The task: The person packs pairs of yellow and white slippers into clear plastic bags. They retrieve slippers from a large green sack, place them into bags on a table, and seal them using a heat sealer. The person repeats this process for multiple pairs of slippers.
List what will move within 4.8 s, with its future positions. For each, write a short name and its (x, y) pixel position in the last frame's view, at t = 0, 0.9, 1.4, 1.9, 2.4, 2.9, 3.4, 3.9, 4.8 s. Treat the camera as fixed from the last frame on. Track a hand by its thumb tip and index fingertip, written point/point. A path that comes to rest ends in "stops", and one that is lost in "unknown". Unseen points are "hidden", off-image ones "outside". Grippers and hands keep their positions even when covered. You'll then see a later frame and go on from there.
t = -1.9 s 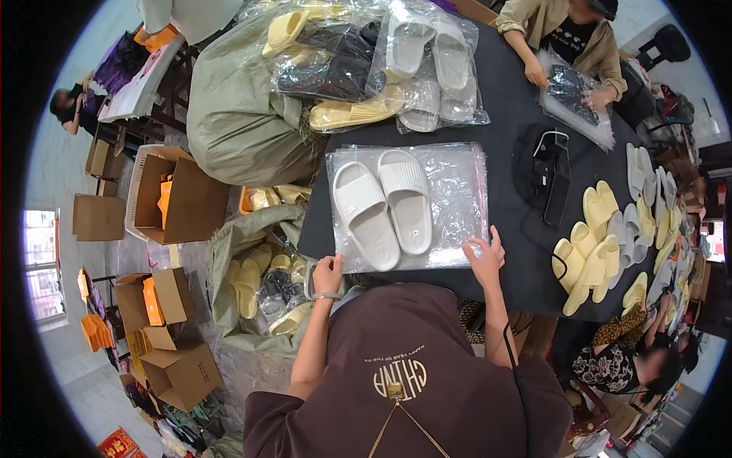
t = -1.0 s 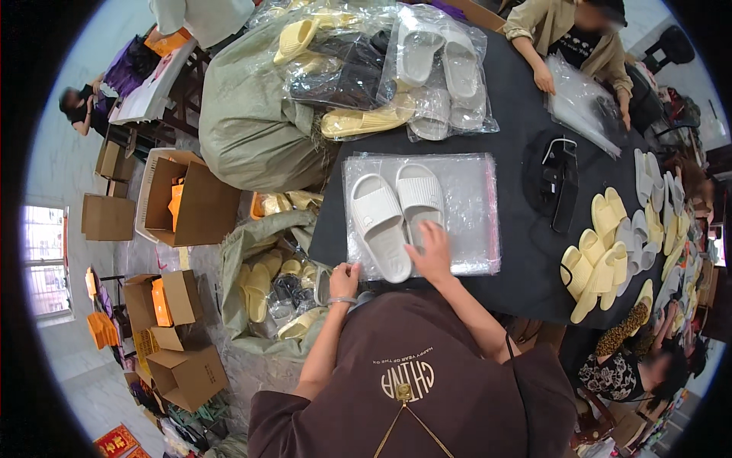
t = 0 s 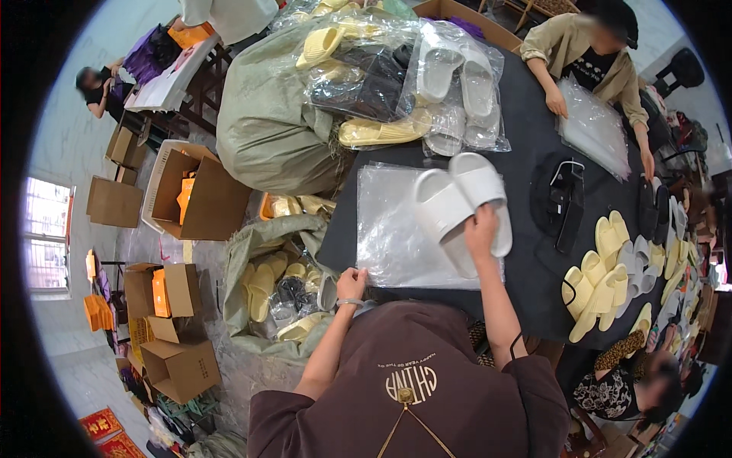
pair of white slippers: (465, 211) (409, 209) (433, 235) (480, 236) (464, 219) (470, 212) (477, 210) stops
pair of white slippers: hidden hidden hidden hidden hidden (326, 291) (326, 291) (329, 287) (313, 283)
left hand: (364, 270)/(358, 276) (365, 267)/(355, 253) (376, 260)/(372, 233) (374, 279)/(371, 230) (378, 276)/(369, 233) (343, 323)/(338, 318) (334, 318)/(333, 316) (337, 310)/(336, 306) (315, 302)/(309, 288)
right hand: (467, 220)/(470, 212) (414, 211)/(415, 201) (436, 241)/(439, 233) (486, 237)/(492, 233) (466, 222)/(477, 213) (472, 220)/(486, 209) (444, 265)/(446, 248) (463, 299)/(466, 284) (441, 282)/(436, 271)

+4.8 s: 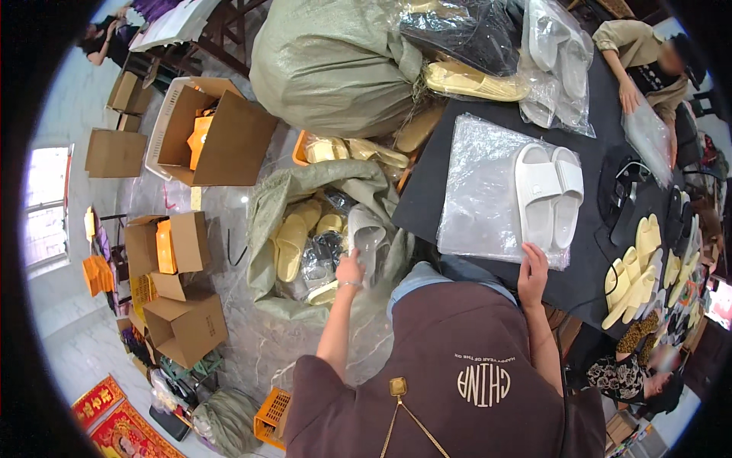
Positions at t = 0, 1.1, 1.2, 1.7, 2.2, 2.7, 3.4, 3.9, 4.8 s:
pair of white slippers: (549, 195) (549, 195) (549, 195) (544, 194) (562, 211) (574, 309) (662, 271) stops
pair of white slippers: (366, 243) (510, 175) (518, 189) (501, 199) (530, 190) (516, 195) (516, 195) (502, 192) (500, 191)
clear plastic bag: (368, 250) (510, 198) (516, 208) (503, 207) (536, 198) (523, 201) (525, 203) (510, 201) (508, 198)
left hand: (362, 264)/(355, 247) (469, 259)/(455, 222) (483, 261)/(472, 228) (480, 267)/(491, 245) (498, 252)/(513, 217) (519, 262)/(523, 261) (480, 234)/(484, 227) (427, 185)/(411, 185) (435, 201)/(428, 202)
right hand: (527, 258)/(526, 246) (567, 209)/(570, 184) (571, 210)/(575, 187) (558, 214)/(563, 205) (571, 214)/(574, 213) (576, 318)/(579, 312) (640, 282)/(642, 281) (553, 260)/(553, 256) (549, 233)/(543, 234)

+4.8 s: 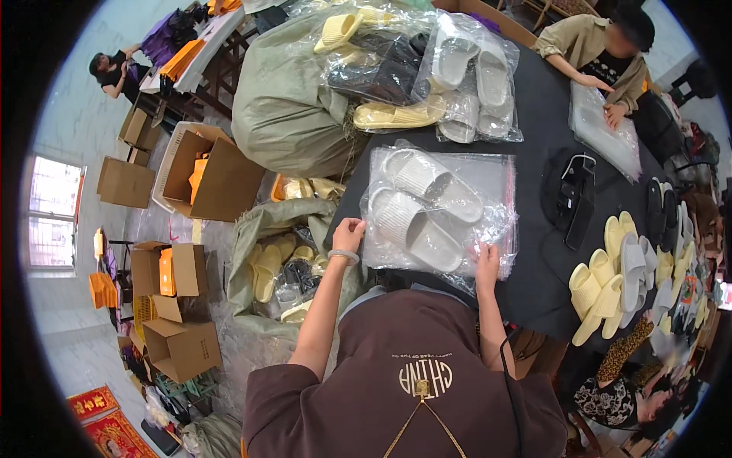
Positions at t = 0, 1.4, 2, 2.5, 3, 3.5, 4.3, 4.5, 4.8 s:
left hand: (363, 222)/(360, 224) (376, 248)/(373, 248) (373, 246)/(370, 249) (373, 246)/(369, 249) (373, 247)/(371, 249) (373, 246)/(370, 249) (373, 246)/(371, 251) stops
right hand: (483, 244)/(479, 246) (488, 215)/(502, 207) (486, 222)/(495, 212) (485, 223)/(491, 216) (485, 223)/(490, 216) (485, 223)/(490, 217) (488, 220)/(493, 215) stops

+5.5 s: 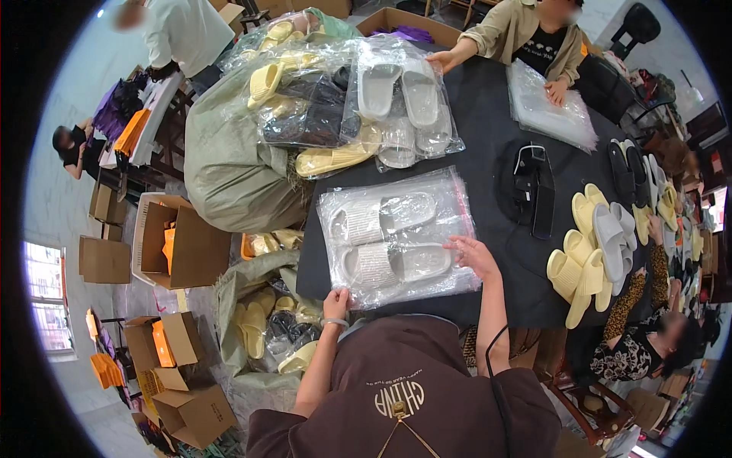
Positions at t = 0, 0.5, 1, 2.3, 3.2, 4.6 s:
left hand: (344, 289)/(347, 294) (339, 288)/(343, 294) (336, 286)/(338, 293) (351, 291)/(330, 275) (367, 343)/(362, 335) (371, 307)/(352, 297)
right hand: (459, 242)/(451, 240) (455, 239)/(446, 238) (441, 264)/(438, 251) (447, 334)/(444, 334) (430, 340)/(432, 335) (435, 299)/(447, 290)

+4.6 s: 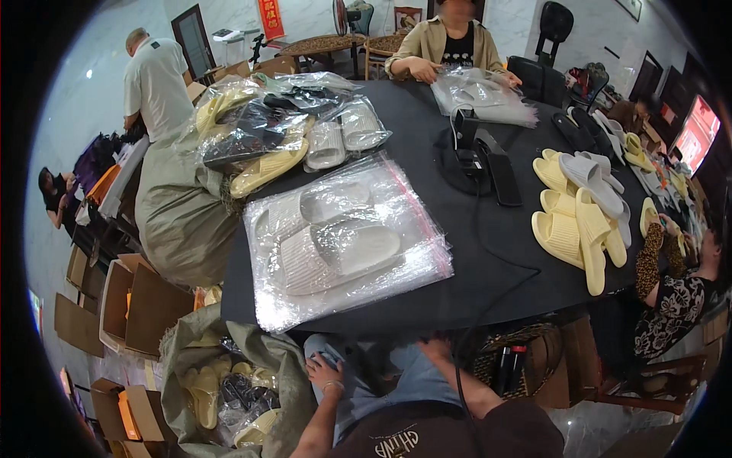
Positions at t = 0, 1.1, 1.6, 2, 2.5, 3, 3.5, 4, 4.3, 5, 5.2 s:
left hand: (340, 363)/(314, 353) (334, 366)/(309, 356) (335, 364)/(311, 355) (333, 365)/(309, 356) (337, 362)/(312, 352) (334, 363)/(310, 354) (339, 357)/(320, 349) (318, 347)/(359, 332) (314, 351)/(355, 336) (276, 297)/(257, 263) (286, 268)/(266, 246)
right hand: (417, 340)/(431, 328) (390, 416)/(376, 405) (376, 439)/(357, 427) (344, 421)/(336, 418) (539, 327)/(535, 327) (540, 278)/(529, 268) (518, 309)/(518, 305) (526, 301)/(525, 292) (516, 303)/(510, 296) (466, 279)/(431, 273) (465, 277)/(431, 269)

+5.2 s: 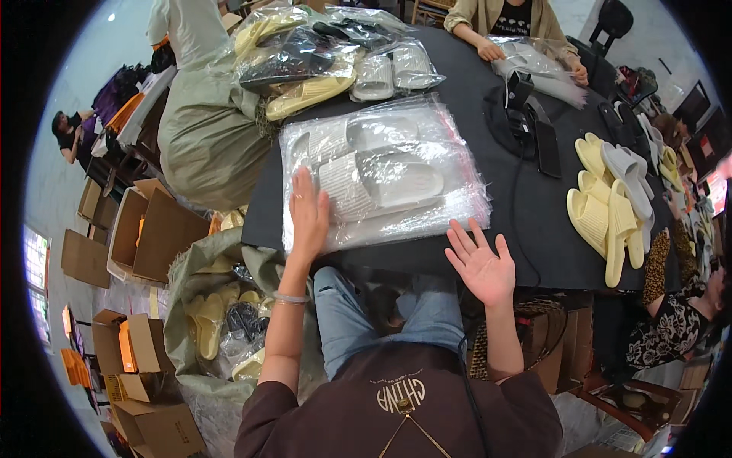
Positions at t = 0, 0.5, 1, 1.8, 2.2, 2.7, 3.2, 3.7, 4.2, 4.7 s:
pair of white slippers: (368, 165) (368, 165) (368, 165) (368, 165) (364, 164) (495, 121) (376, 166) (392, 178) (386, 178) (398, 173)
left hand: (323, 193)/(304, 169) (333, 199)/(317, 175) (333, 199)/(316, 176) (336, 200)/(317, 177) (335, 200)/(314, 177) (359, 211)/(322, 182) (352, 216)/(323, 190) (353, 213)/(327, 187) (354, 213)/(324, 186) (359, 211)/(324, 183)
right hand: (501, 233)/(470, 218) (526, 231)/(490, 211) (488, 198)/(482, 181) (372, 175)/(354, 150) (369, 162)/(356, 152) (497, 120)/(489, 109) (375, 150)/(376, 138) (545, 158)/(545, 143) (440, 182)/(435, 157) (394, 160)/(402, 143)

